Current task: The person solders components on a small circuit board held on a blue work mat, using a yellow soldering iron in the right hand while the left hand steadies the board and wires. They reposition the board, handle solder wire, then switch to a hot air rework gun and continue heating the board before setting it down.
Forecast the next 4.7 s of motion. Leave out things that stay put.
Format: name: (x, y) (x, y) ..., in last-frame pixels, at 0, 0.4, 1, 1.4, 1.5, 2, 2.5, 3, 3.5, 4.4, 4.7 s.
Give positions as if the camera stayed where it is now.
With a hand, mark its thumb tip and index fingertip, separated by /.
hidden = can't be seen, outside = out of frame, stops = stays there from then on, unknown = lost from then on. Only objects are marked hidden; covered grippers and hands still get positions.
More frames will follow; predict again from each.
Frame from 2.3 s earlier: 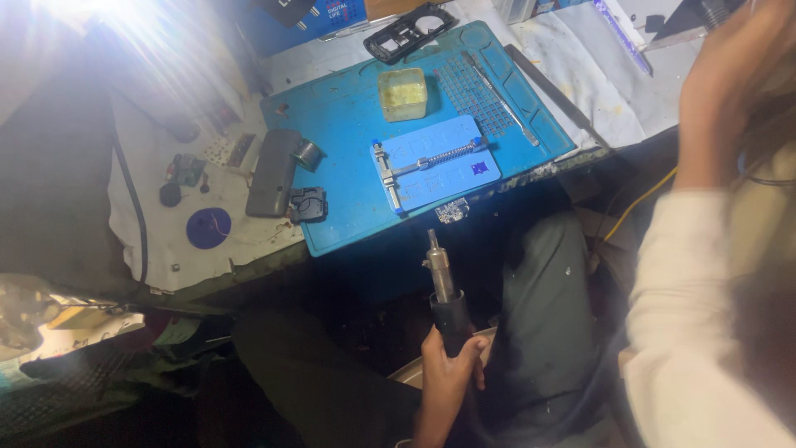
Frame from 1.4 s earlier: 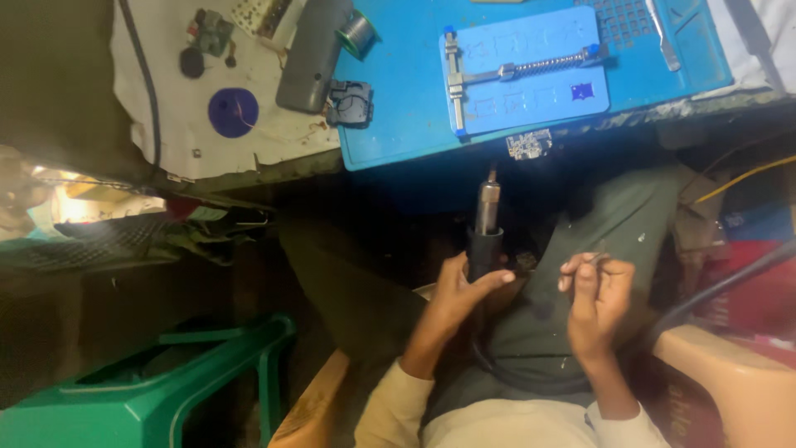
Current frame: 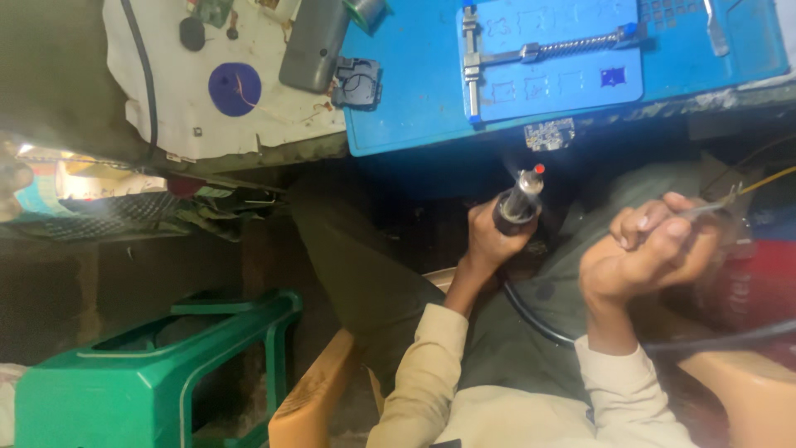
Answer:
hot air rework gun: (517, 207) (517, 198) (522, 196) (521, 196) (522, 196) (527, 197) (529, 199) (531, 199) (532, 200) (548, 197) (547, 197)
curved metal tweezers: (706, 208) (680, 209) (675, 208) (670, 208) (670, 208) (665, 207) (661, 213) (656, 211) (601, 206) (620, 169) (620, 170)
left hand: (538, 212)/(525, 197) (542, 201)/(530, 188) (542, 203)/(532, 185) (543, 202)/(533, 185) (543, 201)/(533, 185) (549, 203)/(539, 183) (553, 206)/(541, 191) (553, 205)/(542, 189) (554, 207)/(542, 190) (569, 205)/(556, 181) (569, 205)/(557, 182)
right hand: (679, 225)/(666, 213) (664, 223)/(648, 213) (659, 221)/(645, 213) (657, 220)/(641, 211) (655, 220)/(640, 211) (652, 222)/(638, 213) (646, 228)/(633, 218) (642, 227)/(631, 216) (593, 208)/(613, 189) (627, 186)/(632, 159) (630, 188)/(632, 161)

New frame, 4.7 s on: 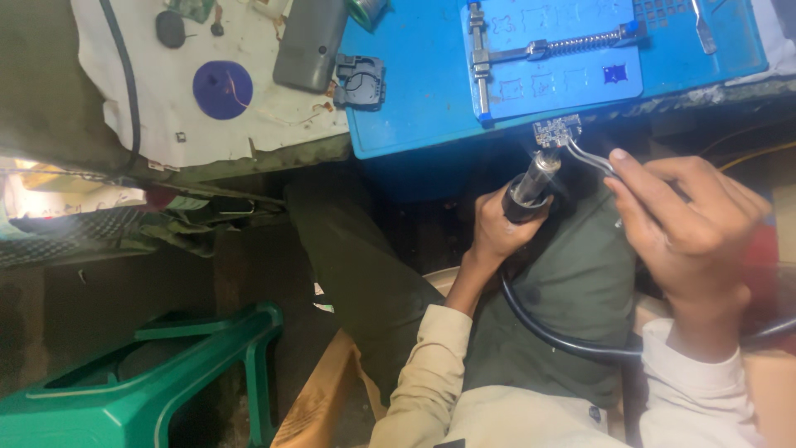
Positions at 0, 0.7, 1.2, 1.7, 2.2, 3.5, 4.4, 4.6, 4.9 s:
curved metal tweezers: (604, 165) (603, 165) (603, 165) (600, 164) (604, 159) (726, 91) (622, 161) (622, 160) (618, 155)
tiny silver connector: hidden hidden hidden (560, 139) (570, 131) (682, 41) stops
right hand: (613, 183)/(616, 157) (613, 185)/(615, 155) (610, 175)/(616, 161) (610, 178)/(614, 157) (612, 169)/(617, 160) (719, 114)/(729, 89) (636, 179)/(641, 157) (634, 176)/(638, 153) (628, 170)/(633, 154)

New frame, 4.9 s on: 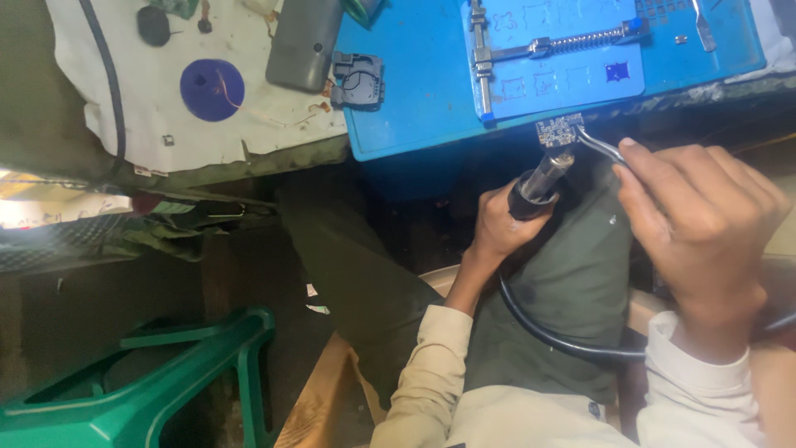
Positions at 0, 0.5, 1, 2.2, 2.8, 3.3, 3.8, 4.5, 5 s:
curved metal tweezers: (614, 153) (611, 151) (634, 138) (751, 116) (732, 112) (622, 135) (632, 120) (630, 113) (626, 115)
small black component: hidden (579, 122) (607, 120) (705, 50) stops
right hand: (624, 168)/(629, 152) (618, 163)/(623, 152) (646, 157)/(649, 147) (734, 140)/(753, 115) (704, 128)/(726, 95) (633, 152)/(637, 129) (667, 144)/(659, 117) (672, 130)/(659, 104) (656, 128)/(653, 113)

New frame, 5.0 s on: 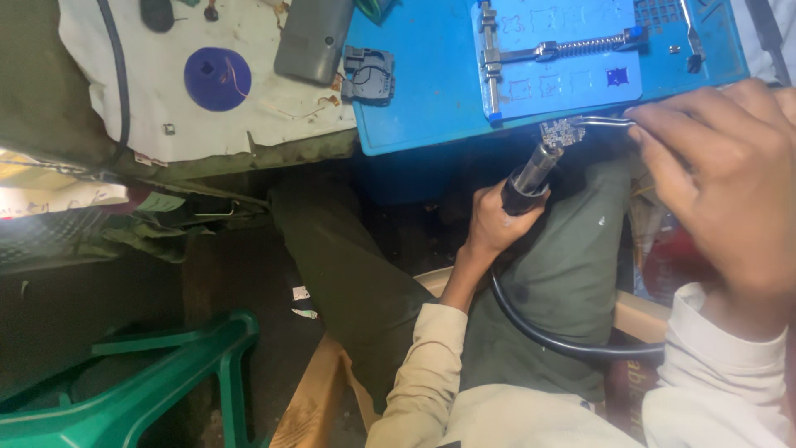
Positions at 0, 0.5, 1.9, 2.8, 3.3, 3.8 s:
hot air rework gun: (526, 187) (525, 187) (518, 185) (561, 199) outside outside
curved metal tweezers: (616, 122) (618, 131) (711, 73) (761, 113) (791, 138) outside
tiny dark component: (575, 122) (581, 119) (668, 48) (629, 45) stops
left hand: (547, 199)/(536, 180) (546, 198)/(535, 182) (540, 198)/(530, 183) (575, 218)/(561, 197) outside outside
right hand: (644, 135)/(641, 121) (633, 147)/(633, 128) (723, 115)/(720, 94) outside/(773, 219) (726, 137)/(740, 145) outside

